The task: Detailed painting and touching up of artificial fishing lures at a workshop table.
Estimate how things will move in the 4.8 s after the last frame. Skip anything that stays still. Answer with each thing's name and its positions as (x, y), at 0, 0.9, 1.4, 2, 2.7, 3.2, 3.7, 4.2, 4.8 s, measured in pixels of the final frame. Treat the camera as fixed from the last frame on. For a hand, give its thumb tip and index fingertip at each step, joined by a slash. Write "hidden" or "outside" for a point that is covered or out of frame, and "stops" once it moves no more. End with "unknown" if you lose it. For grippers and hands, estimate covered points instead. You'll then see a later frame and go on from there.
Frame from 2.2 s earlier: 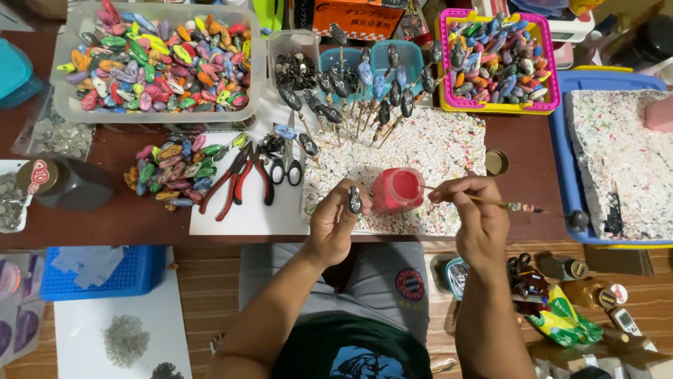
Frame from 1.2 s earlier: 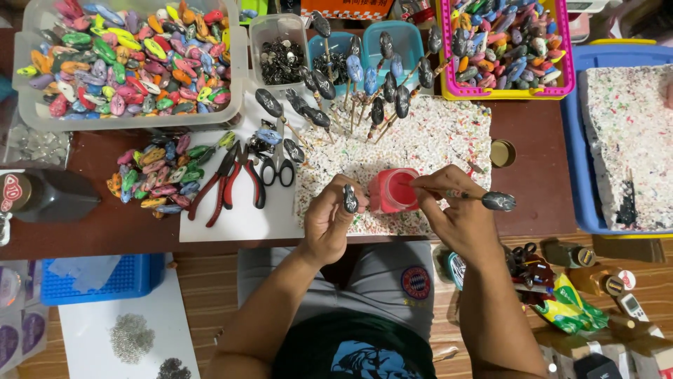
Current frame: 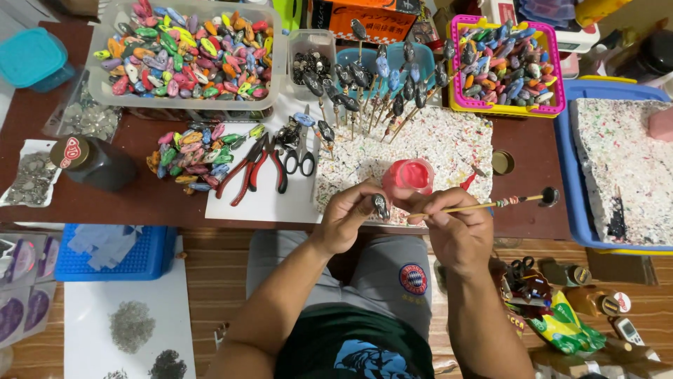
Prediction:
dark fishing lure on a wooden skewer: (380, 206) (380, 209) (382, 210) (382, 207) (374, 160) (379, 121) (377, 129) (383, 108) (384, 102)
dark lure on a paint-crusted skewer: (486, 205) (482, 210) (484, 210) (483, 208) (514, 163) (474, 140) stops
left hand: (373, 198)/(389, 204) (376, 202)/(389, 209) (377, 202)/(391, 209) (376, 201)/(389, 209) (369, 177)/(378, 172) (378, 145)/(382, 140) (369, 158)/(373, 149) (372, 137)/(375, 128) (374, 133)/(376, 123)
right hand: (435, 217)/(427, 209) (422, 223)/(416, 221) (421, 218)/(415, 217) (414, 216)/(410, 212) (483, 149)/(467, 148) (442, 141)/(431, 146) stops

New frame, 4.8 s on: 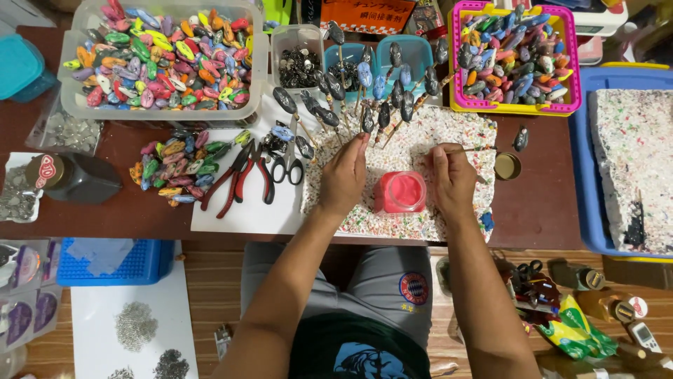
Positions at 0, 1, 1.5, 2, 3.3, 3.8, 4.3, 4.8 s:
dark lure on a paint-crusted skewer: (477, 149) (470, 145) (485, 144) (458, 159) (470, 152) (491, 153) (472, 163) (493, 138)
left hand: (364, 146)/(367, 135) (365, 158)/(364, 145) (379, 165)/(384, 158) (391, 166)/(400, 165) (389, 174)/(394, 170) (390, 178)/(379, 175) (390, 181)/(395, 178) (364, 174)/(370, 180)
right hand: (440, 150)/(432, 153) (435, 145)/(430, 153) (446, 141)/(437, 147) (415, 165)/(411, 164) (446, 155)/(444, 163) (475, 153)/(468, 152) (443, 164)/(442, 172) (466, 132)/(462, 141)

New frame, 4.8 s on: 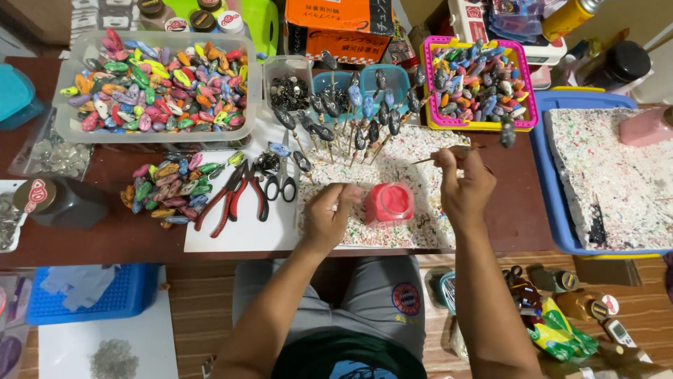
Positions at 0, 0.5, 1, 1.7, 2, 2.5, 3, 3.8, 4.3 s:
dark lure on a paint-crusted skewer: (467, 152) (434, 149) (434, 148) (427, 148) stops
left hand: (354, 189)/(360, 195) (359, 188)/(354, 189) (355, 185)/(354, 193) (346, 212)/(350, 230) (411, 252)/(408, 262) (522, 233)/(519, 217) (570, 200)/(564, 186) (558, 196)/(547, 182) (559, 197)/(547, 183)
right hand: (443, 148)/(440, 156) (418, 151)/(417, 156) (418, 151)/(415, 155) (421, 172)/(428, 165) (482, 198)/(487, 193) (564, 225)/(567, 222) (592, 228)/(593, 227) (651, 195)/(657, 199) (650, 195)/(659, 202)

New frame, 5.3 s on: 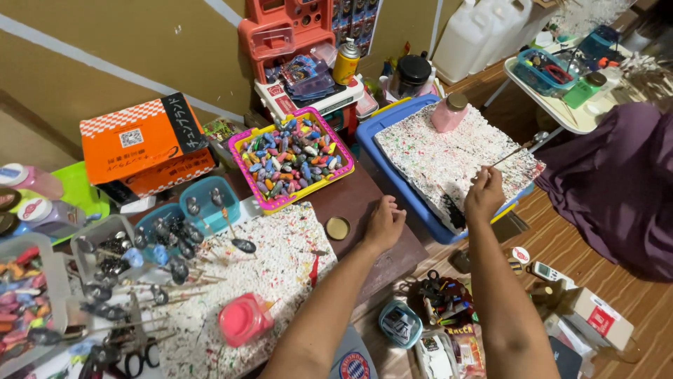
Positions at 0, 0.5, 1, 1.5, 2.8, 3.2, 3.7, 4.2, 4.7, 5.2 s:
dark lure on a paint-crusted skewer: (247, 249) (247, 249) (247, 249) (247, 249) (253, 301) (252, 301) (251, 298) (252, 300) (271, 310) (238, 369)
dark fishing lure on a wooden skewer: (517, 151) (425, 197) (220, 284) (111, 345) (143, 343) (154, 340) (155, 343) (149, 355) (159, 368) (179, 375)
left hand: (404, 213)/(393, 202) (355, 294)/(345, 266) (203, 369)/(194, 328) outside/(132, 370) (135, 373)/(154, 339) (136, 371)/(157, 336) (140, 373)/(159, 351) outside/(154, 356) outside/(166, 374) outside
right hand: (487, 171)/(484, 166) (387, 244)/(381, 241) (242, 350)/(239, 344) (255, 255)/(256, 247) (232, 309)/(224, 309) (232, 311)/(226, 309) (232, 308)/(228, 307) (231, 310)/(226, 309) (261, 307)/(256, 309) (215, 363)/(207, 352)

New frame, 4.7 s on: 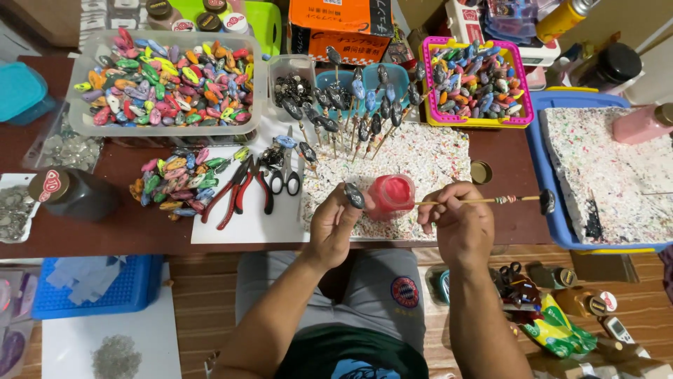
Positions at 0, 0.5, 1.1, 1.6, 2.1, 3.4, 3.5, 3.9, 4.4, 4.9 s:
dark lure on a paint-crusted skewer: (484, 201) (467, 224) (461, 225) (461, 228) (485, 210) (445, 192) (461, 192) (484, 198) (465, 218) (462, 222)
dark fishing lure on a wooden skewer: (353, 197) (365, 212) (367, 219) (365, 218) (353, 205) (352, 193) (354, 193) (363, 205) (366, 215) (366, 214)
left hand: (358, 204)/(373, 201) (363, 217)/(378, 216) (365, 220)/(379, 220) (366, 221)/(380, 219) (353, 211)/(369, 211) (351, 200)/(369, 202) (353, 201)/(369, 204) (360, 205)/(375, 201) (360, 212)/(378, 212) (361, 212)/(375, 214)
right hand: (456, 197)/(446, 198) (421, 215)/(414, 204) (409, 218)/(405, 211) (406, 218)/(401, 214) (448, 197)/(429, 192) (408, 191)/(404, 186) (417, 189)/(410, 186) (460, 199)/(447, 199) (426, 223)/(415, 221) (404, 226)/(397, 223)

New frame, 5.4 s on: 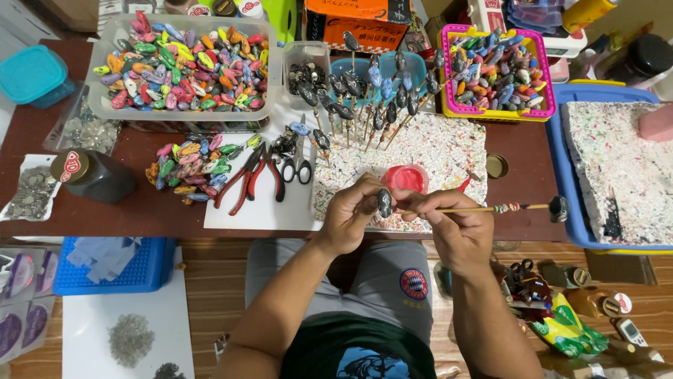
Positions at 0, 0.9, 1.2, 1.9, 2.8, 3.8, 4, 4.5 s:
dark lure on a paint-crusted skewer: (484, 210) (482, 210) (504, 192) (495, 132) (489, 137) (485, 135) (488, 126) (488, 126)
dark fishing lure on a wooden skewer: (384, 203) (383, 206) (382, 198) (376, 164) (376, 157) (383, 158) (387, 154) (398, 145)
left hand: (380, 200)/(393, 202) (379, 202)/(392, 206) (378, 199)/(392, 195) (370, 178)/(381, 174) (367, 179)/(377, 175) (374, 181)/(378, 177) (375, 179)/(380, 174) (385, 164)/(387, 159)
right hand: (424, 213)/(418, 213) (432, 207)/(424, 204) (462, 186)/(449, 182) (455, 139)/(455, 142) (459, 143)/(458, 145) (453, 149)/(458, 150) (466, 154)/(482, 151) (484, 136)/(504, 138)

